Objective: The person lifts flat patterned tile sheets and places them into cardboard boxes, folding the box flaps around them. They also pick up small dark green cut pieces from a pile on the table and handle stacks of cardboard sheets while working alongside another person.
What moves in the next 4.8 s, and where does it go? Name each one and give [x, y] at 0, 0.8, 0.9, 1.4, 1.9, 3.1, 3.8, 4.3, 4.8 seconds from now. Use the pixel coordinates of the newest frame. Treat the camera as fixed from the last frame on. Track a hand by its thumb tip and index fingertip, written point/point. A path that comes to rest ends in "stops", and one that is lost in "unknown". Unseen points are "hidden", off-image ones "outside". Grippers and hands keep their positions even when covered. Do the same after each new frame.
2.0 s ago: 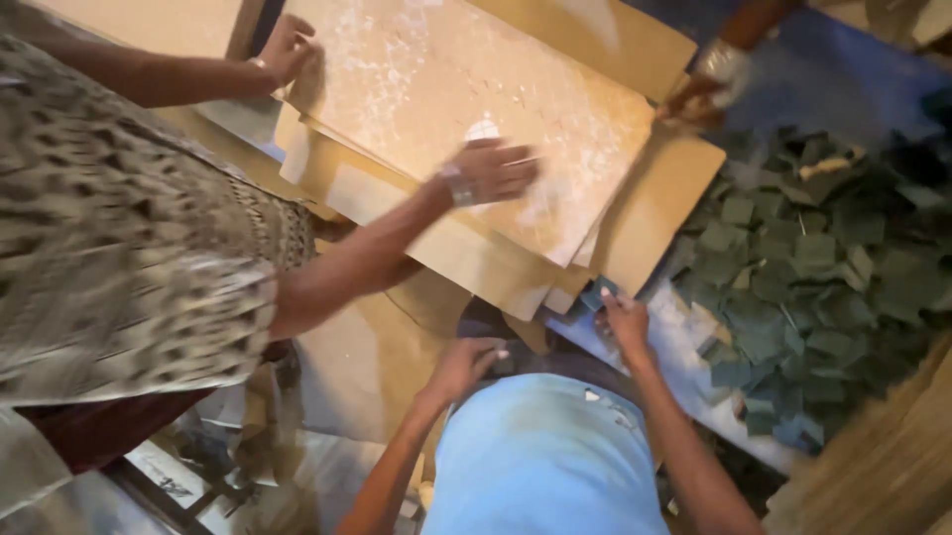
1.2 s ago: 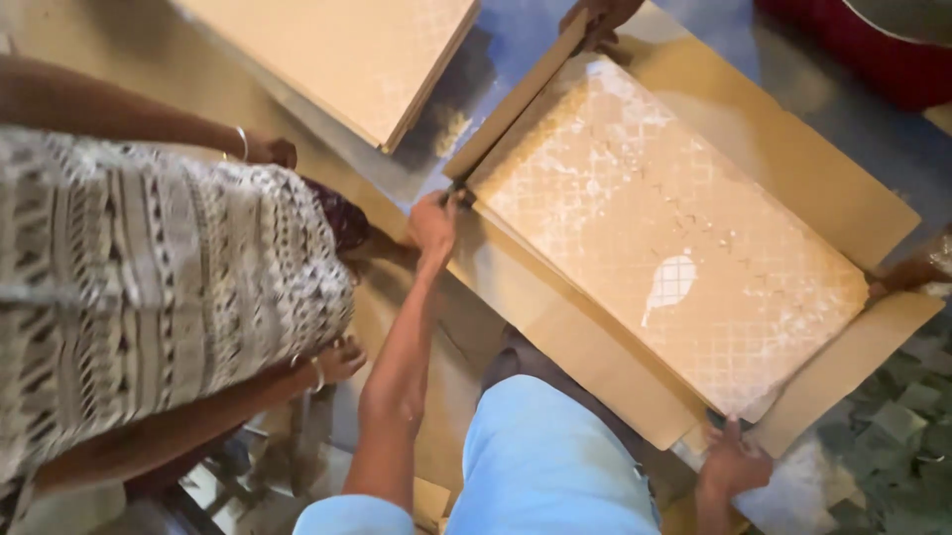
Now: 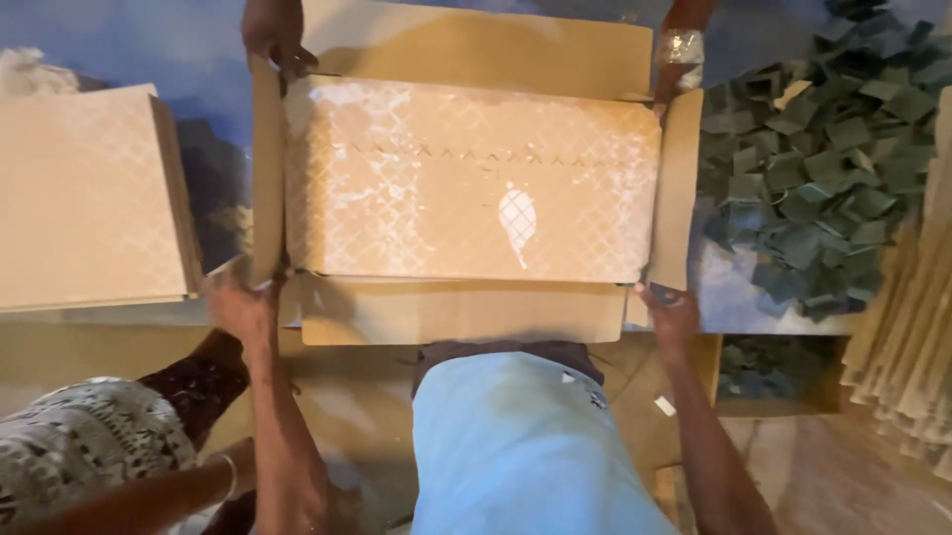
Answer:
die-cut cardboard box sheet: [473, 178] [477, 185] [468, 178] [469, 204] [488, 189] outside hidden hidden hidden
die-cut cardboard box sheet: hidden hidden hidden hidden outside outside [683, 205] [560, 167] [724, 145]
left hand: [278, 270]/[252, 263] [308, 273]/[297, 277] [301, 273]/[285, 268] [263, 309]/[249, 286] [481, 319]/[462, 272] [654, 260]/[652, 219] [510, 305]/[505, 293] [455, 290]/[456, 292] [485, 312]/[483, 312]
right hand: [640, 288]/[657, 293] [626, 281]/[619, 288] [622, 277]/[620, 280] [588, 285]/[582, 290] [613, 278]/[599, 279] [902, 367]/[882, 376] [586, 379]/[579, 365] [679, 358]/[675, 344] [748, 286]/[747, 284]

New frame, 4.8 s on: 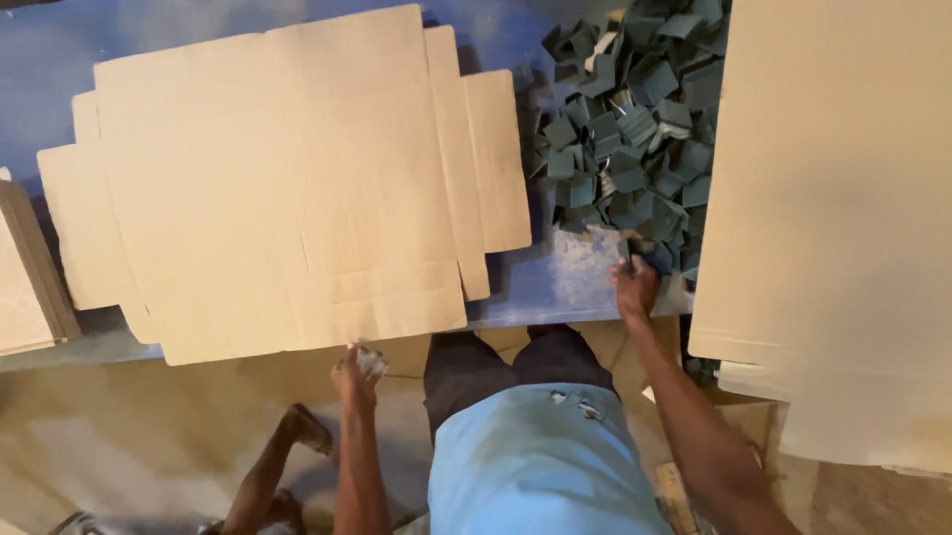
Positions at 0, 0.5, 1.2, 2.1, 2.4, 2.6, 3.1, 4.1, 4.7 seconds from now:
dark green corner piece: hidden hidden [521, 323] [529, 334] [535, 351] [523, 352] [502, 393] [494, 357] [453, 286]
dark green corner piece: hidden hidden hidden [667, 248] [628, 319] [645, 332] [622, 339] [635, 292] [550, 171]
left hand: [352, 347]/[358, 345] [520, 344]/[512, 323] [526, 319]/[521, 304] [532, 343]/[538, 327] [543, 352]/[540, 338] [538, 360]/[530, 344] [508, 396]/[491, 397] [491, 362]/[491, 338] [459, 273]/[458, 270]
right hand: [616, 259]/[623, 256] [636, 164]/[622, 183] [685, 274]/[668, 278] [649, 256]/[661, 253] [632, 322]/[640, 308] [643, 346]/[643, 314] [617, 338]/[619, 326] [637, 291]/[638, 275] [553, 174]/[555, 171]

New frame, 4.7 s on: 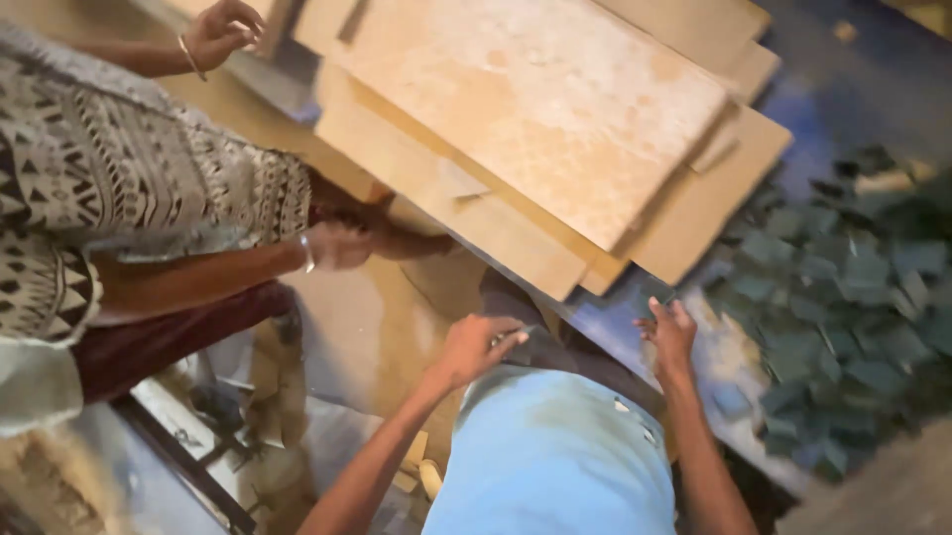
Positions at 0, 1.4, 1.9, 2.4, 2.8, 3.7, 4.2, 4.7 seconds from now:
die-cut cardboard box sheet: [535, 126] [535, 126] [503, 115] [492, 124] [492, 108] [474, 117] [516, 64] outside
dark green corner piece: [506, 339] [347, 107] [328, 117] hidden hidden hidden hidden hidden
left hand: [522, 336]/[521, 327] [337, 105]/[300, 95] [320, 110]/[305, 100] [348, 134]/[336, 97] [327, 100]/[319, 123] [301, 143]/[309, 136] [490, 142]/[445, 106] [652, 326]/[662, 307]

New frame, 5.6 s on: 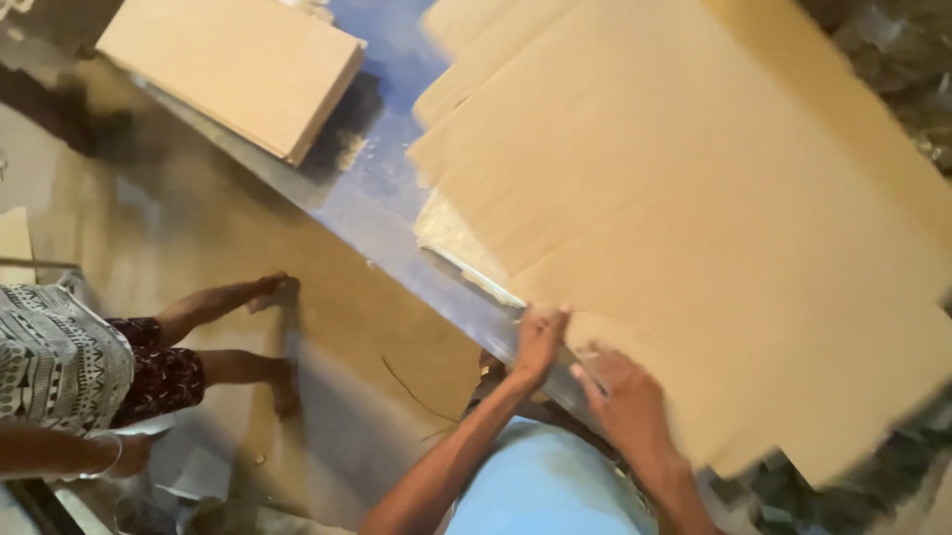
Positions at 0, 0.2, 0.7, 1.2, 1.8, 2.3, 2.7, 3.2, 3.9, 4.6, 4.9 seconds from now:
die-cut cardboard box sheet: [684, 223] [523, 207] [468, 196] [473, 164] [567, 185] stops
dark green corner piece: hidden hidden hidden hidden hidden [640, 418] [605, 407] [596, 427] [603, 424] hidden hidden
dark green corner piece: hidden hidden hidden hidden hidden hidden hidden [733, 452] outside [777, 480] [743, 501]
left hand: [567, 307]/[562, 322] [467, 308]/[470, 313] [443, 303]/[446, 316] [442, 296]/[444, 304] [463, 378]/[460, 378] [609, 407]/[605, 387] [611, 414]/[612, 401] [599, 434]/[605, 423] [609, 422]/[606, 415] [612, 424]/[607, 417] [618, 429]/[614, 420]
right hand: [578, 375]/[587, 355] [515, 419]/[518, 401] [596, 463]/[593, 463] [581, 454]/[582, 451] [684, 386]/[667, 390] [650, 435]/[642, 439] [698, 473]/[711, 469] [745, 464]/[720, 470] outside [800, 476]/[764, 479] [753, 505]/[729, 525]

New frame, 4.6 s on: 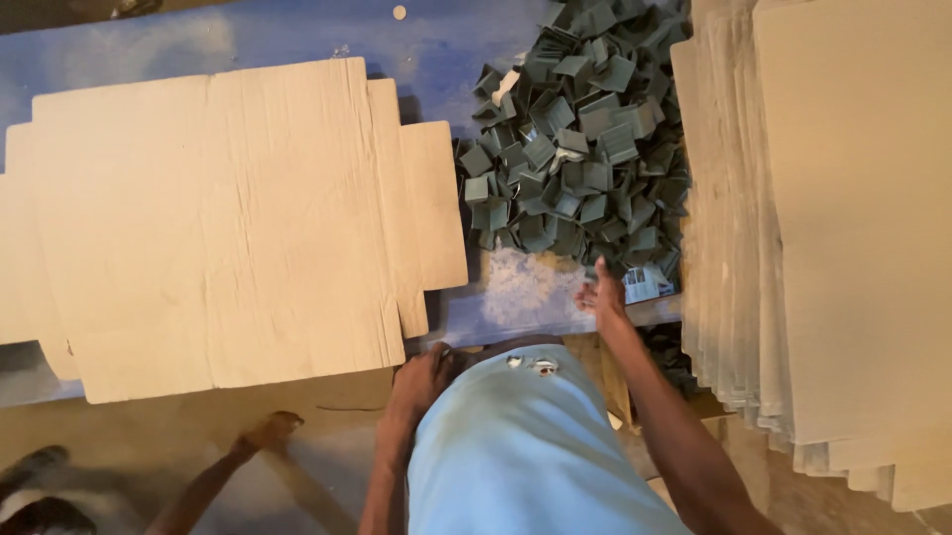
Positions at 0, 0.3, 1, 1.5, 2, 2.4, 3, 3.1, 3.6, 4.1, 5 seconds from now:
die-cut cardboard box sheet: [216, 230] [216, 230] [216, 230] [216, 230] [216, 230] [216, 230] [216, 230] [216, 230] [216, 230] [216, 230] [193, 263]
dark green corner piece: hidden hidden hidden hidden hidden hidden [397, 386] [354, 374] [40, 375] [66, 378] hidden
dark green corner piece: [595, 272] [575, 317] [573, 343] [566, 347] [545, 369] [556, 358] [448, 288] [433, 291] [458, 265] [440, 279] hidden
left hand: [452, 356]/[448, 351] [456, 358]/[452, 350] [472, 367]/[465, 366] [467, 380]/[460, 383] [451, 404]/[446, 404] [457, 395]/[451, 394] [397, 390]/[396, 373] [354, 385]/[354, 378] [32, 371]/[56, 374] [64, 378]/[73, 379] [109, 367]/[81, 353]
right hand: [603, 258]/[590, 276] [579, 317]/[581, 338] [563, 349]/[566, 340] [559, 361]/[552, 344] [540, 384]/[534, 360] [549, 363]/[539, 344] [453, 283]/[452, 290] [440, 285]/[439, 290] [456, 273]/[463, 270] [441, 285]/[448, 278] [433, 290]/[441, 275]

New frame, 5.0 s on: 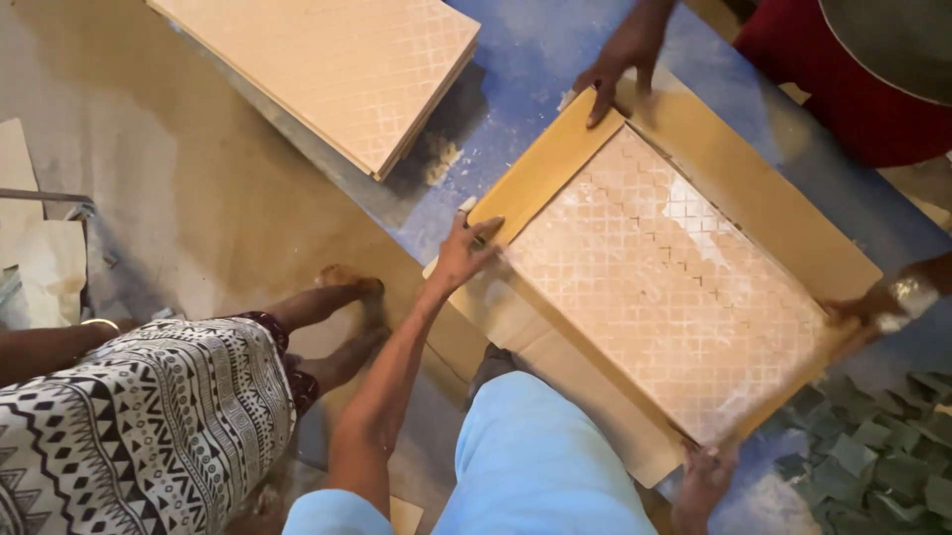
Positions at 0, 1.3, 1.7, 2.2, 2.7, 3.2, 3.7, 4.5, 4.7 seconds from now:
die-cut cardboard box sheet: [662, 282] [629, 285] [605, 269] [618, 269] [860, 164] hidden hidden hidden hidden
die-cut cardboard box sheet: hidden hidden hidden outside outside outside outside [607, 232] [590, 194]
left hand: [494, 242]/[495, 216] [451, 218]/[434, 203] [577, 341]/[573, 288] [587, 320]/[575, 256] [629, 458]/[645, 432] [700, 520]/[705, 493] [749, 504]/[734, 507] [529, 330]/[533, 333] [522, 314]/[525, 319]
right hand: [707, 445]/[718, 439] [700, 444]/[696, 437] [701, 452]/[691, 430] outside outside outside outside [636, 504]/[630, 491] [620, 517]/[613, 510]

